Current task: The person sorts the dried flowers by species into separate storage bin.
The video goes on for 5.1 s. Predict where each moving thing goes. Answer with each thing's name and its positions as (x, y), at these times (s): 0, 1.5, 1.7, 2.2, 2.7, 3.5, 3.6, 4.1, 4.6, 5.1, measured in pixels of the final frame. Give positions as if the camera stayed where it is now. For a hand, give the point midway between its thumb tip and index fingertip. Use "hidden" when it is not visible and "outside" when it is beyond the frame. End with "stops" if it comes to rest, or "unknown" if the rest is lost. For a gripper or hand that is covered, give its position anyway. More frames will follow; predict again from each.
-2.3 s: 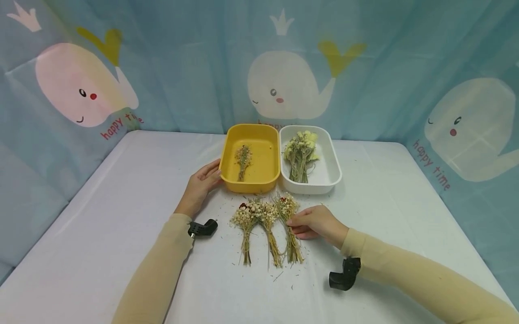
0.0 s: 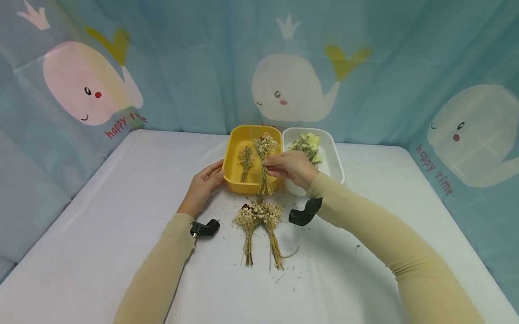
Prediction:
dried flower bunch with cream and red blooms: (264, 161) (250, 160) stops
right hand: (257, 161) (241, 161) (241, 163) (245, 163) (267, 183) (277, 222) (276, 225) (270, 233) (265, 234) (264, 232)

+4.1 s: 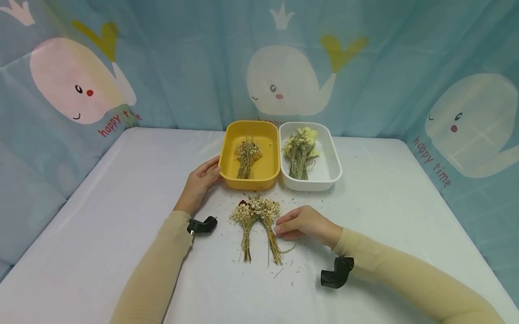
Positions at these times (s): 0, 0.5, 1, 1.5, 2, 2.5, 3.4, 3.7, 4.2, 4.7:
dried flower bunch with cream blooms: (269, 228) (269, 227) (268, 228) (276, 228) (286, 224) (290, 219) (288, 199) (274, 179) (253, 158) (243, 147)
right hand: (268, 229) (262, 230) (262, 228) (268, 228) (277, 227) (282, 222) (280, 202) (266, 181) (243, 159) (233, 148)

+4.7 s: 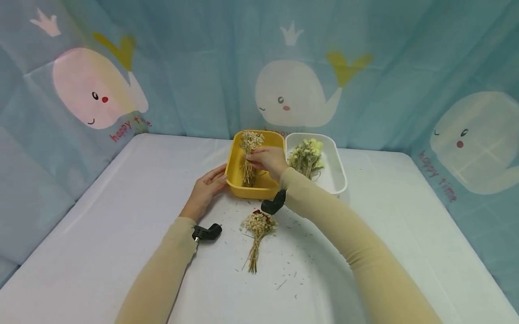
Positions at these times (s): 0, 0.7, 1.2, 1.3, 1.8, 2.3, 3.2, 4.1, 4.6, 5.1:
dried flower bunch with cream blooms: (250, 155) (247, 164) stops
dried flower bunch with cream and red blooms: (258, 237) (258, 237) (258, 237) (258, 237) (258, 237) (258, 237) (257, 234) (247, 224) (244, 222) (241, 215)
right hand: (240, 155) (235, 165) (240, 158) (244, 167) (258, 213) (263, 233) (253, 244) (246, 229) (243, 226) (234, 220)

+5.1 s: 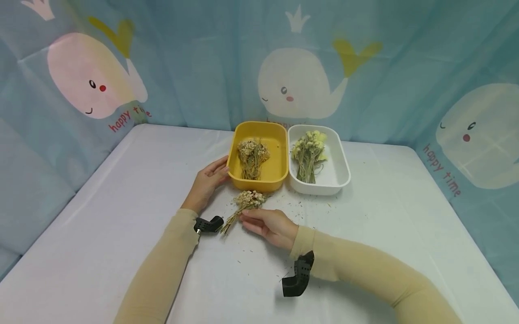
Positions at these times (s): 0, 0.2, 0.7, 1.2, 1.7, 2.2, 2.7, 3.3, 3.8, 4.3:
dried flower bunch with cream and red blooms: (243, 210) (241, 209) (238, 208) (240, 214) (246, 226) (252, 206) (260, 173) (263, 153) (260, 156) (261, 157)
right hand: (235, 214) (232, 214) (228, 209) (231, 217) (243, 229) (247, 207) (259, 174) (259, 154) (252, 158) (258, 157)

